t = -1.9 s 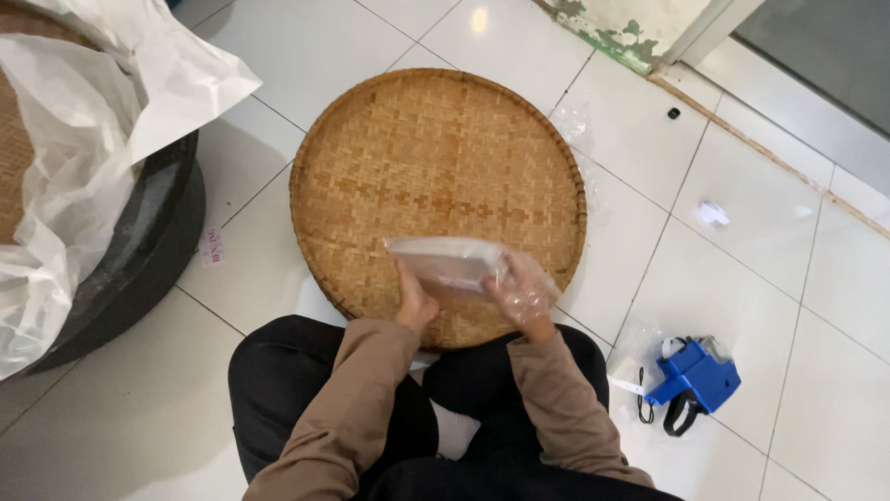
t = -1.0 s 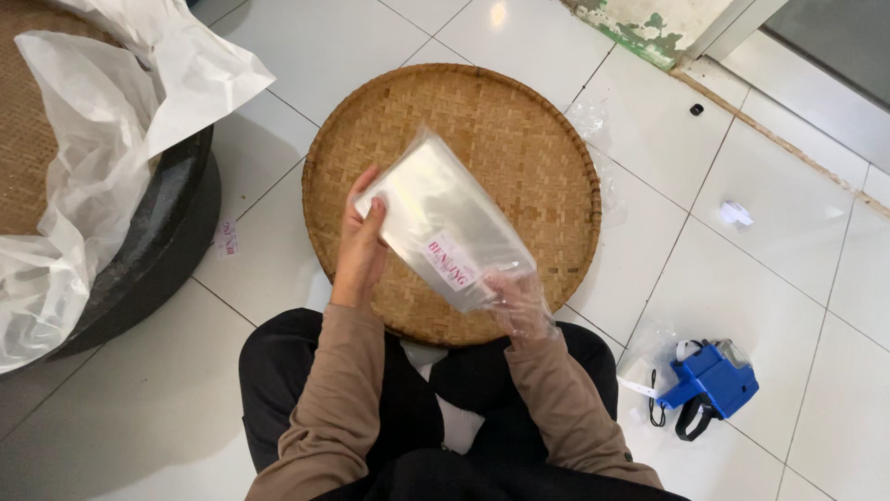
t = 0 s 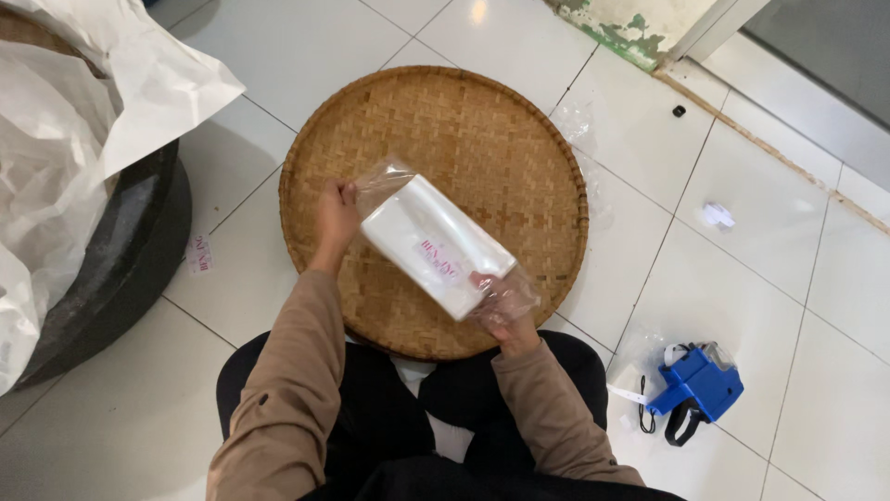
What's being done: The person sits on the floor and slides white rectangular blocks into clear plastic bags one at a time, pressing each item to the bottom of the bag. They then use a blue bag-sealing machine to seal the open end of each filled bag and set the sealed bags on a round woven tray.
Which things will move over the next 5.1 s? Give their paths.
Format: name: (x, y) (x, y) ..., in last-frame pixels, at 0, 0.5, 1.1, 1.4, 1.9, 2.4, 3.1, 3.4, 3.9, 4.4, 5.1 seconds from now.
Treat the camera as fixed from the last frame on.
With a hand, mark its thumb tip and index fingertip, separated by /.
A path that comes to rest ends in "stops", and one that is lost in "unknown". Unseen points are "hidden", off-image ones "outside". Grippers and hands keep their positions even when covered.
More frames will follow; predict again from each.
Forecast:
stack of clear plastic bags: (437, 246) (423, 249) (537, 223) (469, 230) (419, 249) (394, 267) (390, 268) (388, 265) (397, 266) (405, 258) (410, 257)
clear outer plastic wrapper: (438, 244) (409, 238) (360, 238) (420, 308) stops
paper label with pink lettering: (439, 259) (411, 258) (535, 225) (462, 234) (360, 241) (255, 248) stops
blue label gun: (701, 384) (701, 384) (701, 384) (701, 384) (701, 384) (701, 384) (697, 379) (700, 377) (728, 314) (528, 202) (496, 204)
left hand: (356, 181)/(351, 187) (316, 177)/(336, 180) (290, 185)/(249, 191) (464, 246)/(409, 218) (264, 237)/(209, 223) (347, 218)/(344, 209) (360, 246)/(325, 211) (364, 256)/(326, 248) (371, 262)/(336, 238) (391, 252)/(342, 223) (408, 251)/(365, 255)
right hand: (476, 279)/(476, 247) (461, 293)/(466, 267) (570, 272)/(564, 247) (505, 274)/(507, 248) (455, 272)/(444, 259) (411, 277)/(405, 265) (647, 372)/(692, 399) (649, 367)/(684, 387) (661, 359)/(665, 333) (511, 259)/(514, 240) (471, 253)/(477, 246)

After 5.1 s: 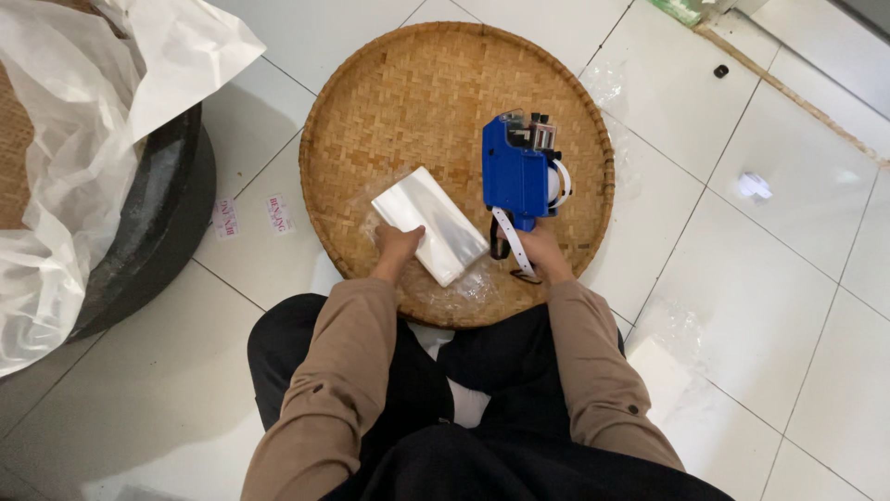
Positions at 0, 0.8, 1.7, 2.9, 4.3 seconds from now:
stack of clear plastic bags: (430, 224) (422, 221) (407, 211) (410, 214) (418, 214)
blue label gun: (520, 171) (478, 201) (506, 196) (461, 214) (498, 209)
left hand: (427, 218)/(384, 222) (435, 226)/(423, 226) (403, 213)/(391, 195) (408, 217)/(384, 189) (402, 205)/(420, 190)
right hand: (492, 221)/(497, 214) (460, 241)/(469, 242) (492, 242)/(491, 232) (479, 261)/(482, 244) (510, 263)/(513, 264)

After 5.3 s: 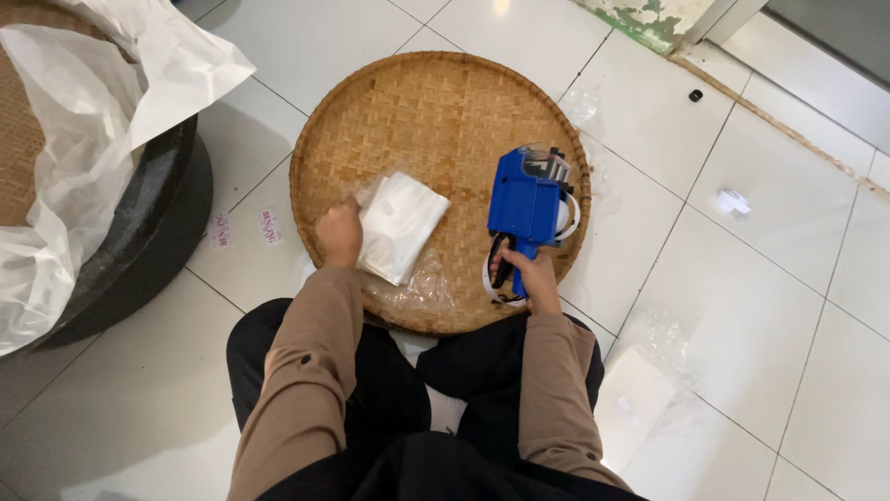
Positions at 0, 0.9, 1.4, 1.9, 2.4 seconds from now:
blue label gun: (530, 199) (486, 214) (434, 227) (474, 250) (561, 193)
single clear plastic bag: (398, 220) (518, 209) stops
left hand: (362, 200)/(356, 199) (394, 224)/(374, 196) (387, 236)/(367, 214) (381, 230)/(363, 214) (367, 198)/(372, 197)
right hand: (505, 250)/(500, 249) (486, 266)/(490, 260) (464, 274)/(471, 263) (504, 295)/(508, 291) (547, 247)/(540, 243)

